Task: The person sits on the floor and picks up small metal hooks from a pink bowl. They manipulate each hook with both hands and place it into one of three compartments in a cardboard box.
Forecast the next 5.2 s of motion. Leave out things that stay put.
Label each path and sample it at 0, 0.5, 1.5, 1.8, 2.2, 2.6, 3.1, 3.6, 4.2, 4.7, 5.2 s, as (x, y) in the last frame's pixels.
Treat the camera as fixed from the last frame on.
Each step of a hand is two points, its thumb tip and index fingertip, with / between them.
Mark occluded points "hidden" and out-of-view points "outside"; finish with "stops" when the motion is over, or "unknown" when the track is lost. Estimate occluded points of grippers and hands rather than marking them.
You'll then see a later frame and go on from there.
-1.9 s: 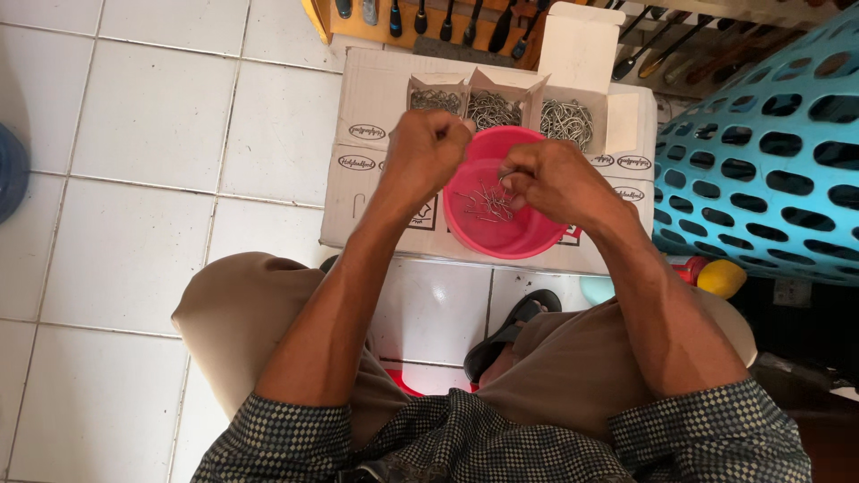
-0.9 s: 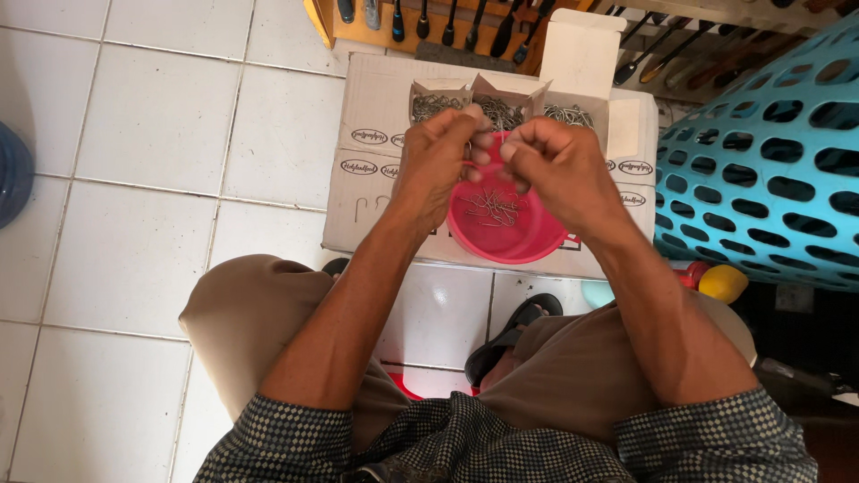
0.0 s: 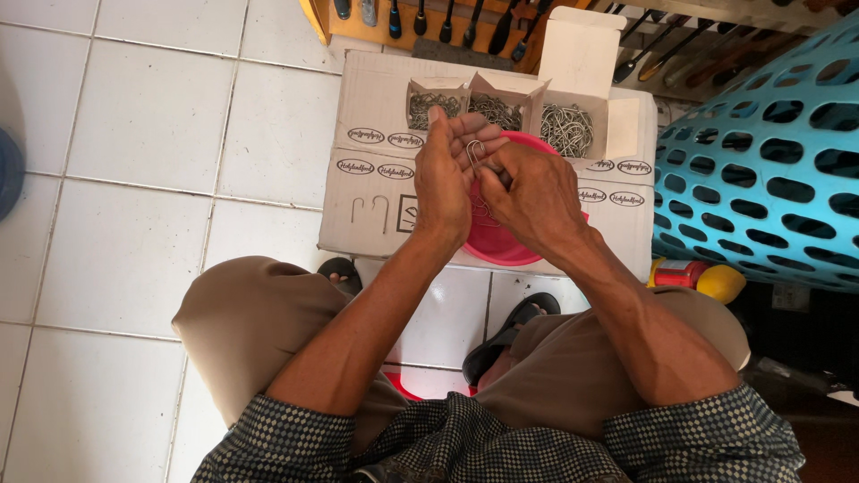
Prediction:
small metal hook: (474, 152) (483, 135) hidden hidden hidden hidden hidden hidden hidden hidden hidden
small metal hook: hidden hidden hidden hidden (501, 169) (508, 150) (498, 145) (495, 149) (489, 154) (488, 154) (486, 164)
left hand: (429, 112)/(482, 120) (483, 128)/(485, 130) (408, 109)/(414, 112) (420, 107)/(426, 110) (445, 108)/(453, 127) (497, 142)/(498, 155) (482, 135)/(495, 138) (466, 139)/(479, 123) (464, 140)/(492, 133) (466, 139)/(495, 135) (478, 152)/(483, 154)
right hand: (485, 174)/(490, 173) (492, 160)/(495, 164) (472, 200)/(475, 200) (489, 199)/(489, 201) (509, 176)/(495, 168) (517, 144)/(514, 131) (520, 153)/(516, 152) (513, 156)/(510, 153) (503, 167)/(508, 169) (500, 167)/(503, 171) (495, 179)/(498, 179)

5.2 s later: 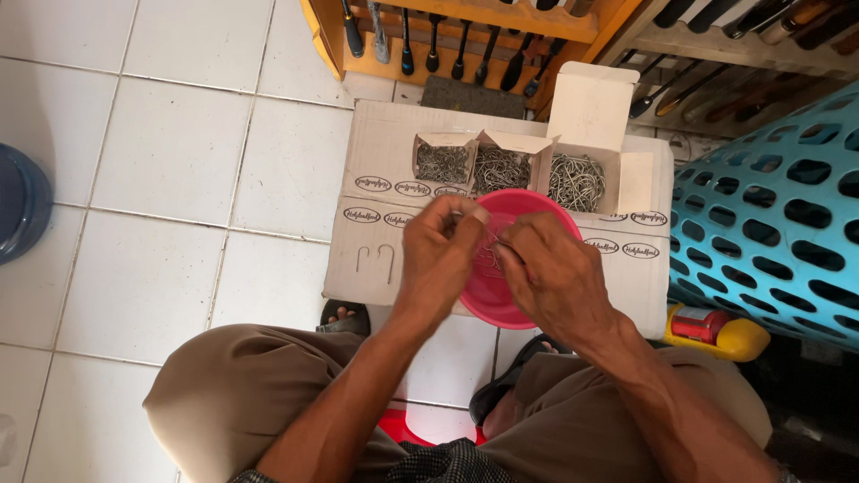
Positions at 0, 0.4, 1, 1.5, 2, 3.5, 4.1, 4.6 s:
small metal hook: hidden hidden hidden (496, 254) (504, 250) (479, 232) (485, 232) hidden
left hand: (480, 215)/(486, 217) (426, 168)/(430, 170) (425, 158)/(432, 156) (464, 203)/(477, 214) (479, 236)/(488, 243) (452, 200)/(492, 210) (480, 221)/(481, 217) (429, 191)/(437, 193)
right hand: (498, 244)/(501, 242) (499, 262)/(492, 248) (491, 265)/(489, 261) (507, 253)/(497, 252) (515, 246)/(500, 250) (489, 251)/(494, 257) (496, 244)/(498, 244) (504, 266)/(500, 255)

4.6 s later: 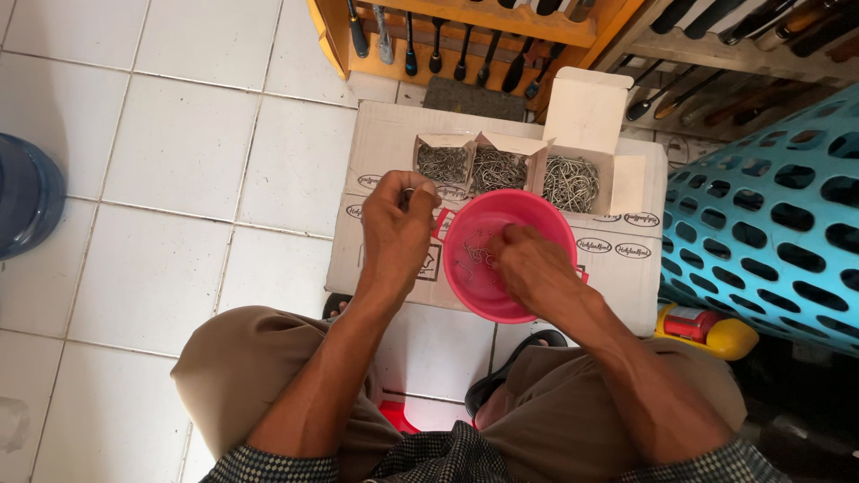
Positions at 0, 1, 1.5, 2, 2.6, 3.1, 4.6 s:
small metal hook: hidden hidden (491, 243) (495, 248) (484, 214) (464, 220) hidden
left hand: (427, 190)/(434, 193) (415, 176)/(422, 168) (455, 197)/(469, 201) (490, 240)/(496, 231) (475, 206)/(477, 203) (441, 187)/(477, 192) (419, 180)/(422, 177)
right hand: (500, 264)/(496, 253) (483, 259)/(495, 270) (503, 240)/(493, 253) (500, 236)/(493, 249) (487, 236)/(485, 236) (486, 237)/(490, 232) (467, 266)/(463, 253)

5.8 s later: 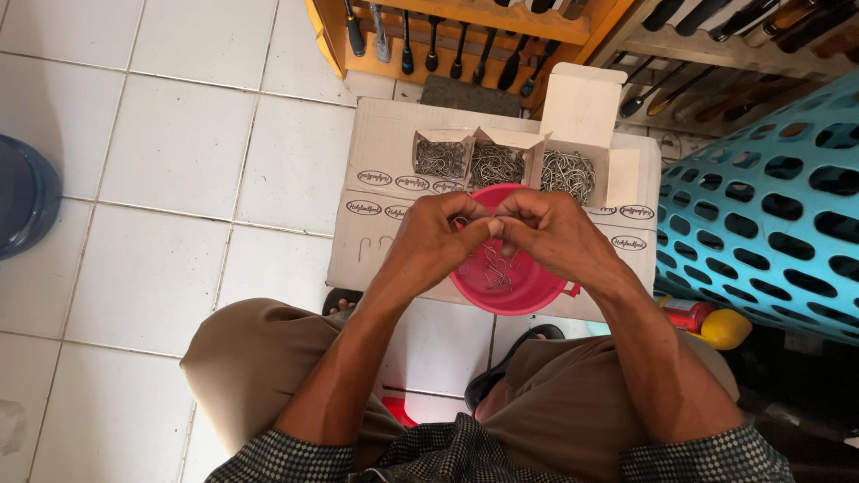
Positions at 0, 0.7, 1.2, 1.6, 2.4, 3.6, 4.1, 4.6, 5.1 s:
small metal hook: (494, 224) (483, 205) (471, 201) (468, 208) (471, 200) hidden hidden hidden hidden
left hand: (493, 229)/(493, 227) (475, 190)/(476, 191) (433, 173)/(471, 172) (457, 191)/(474, 168) (457, 187)/(475, 171) (406, 170)/(411, 172) (429, 162)/(432, 153) (410, 165)/(416, 162) (430, 180)/(443, 182)
right hand: (496, 225)/(489, 226) (491, 214)/(488, 221) (488, 216)/(493, 218) (489, 223)/(487, 230) (484, 219)/(478, 226) (500, 268)/(502, 249) (496, 272)/(494, 262) (476, 266)/(471, 257) (493, 241)/(479, 244)

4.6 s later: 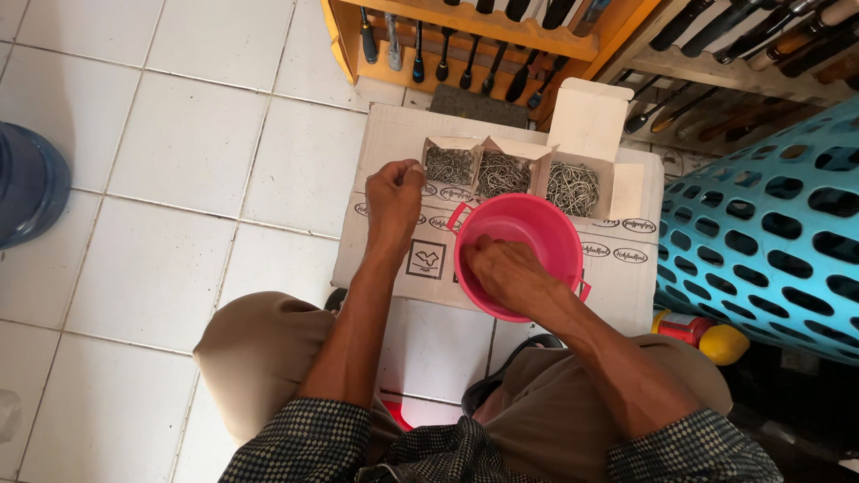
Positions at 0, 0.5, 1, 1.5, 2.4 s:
small metal hook: hidden (488, 245) (495, 238) (488, 243) (461, 222)
left hand: (419, 169)/(425, 167) (440, 184)/(452, 187) (482, 224)/(488, 219) (487, 247)/(493, 248) (425, 189)/(468, 189)
right hand: (479, 272)/(474, 262) (497, 247)/(484, 250) (505, 249)/(493, 250) (530, 239)/(518, 234) (475, 236)/(474, 237)

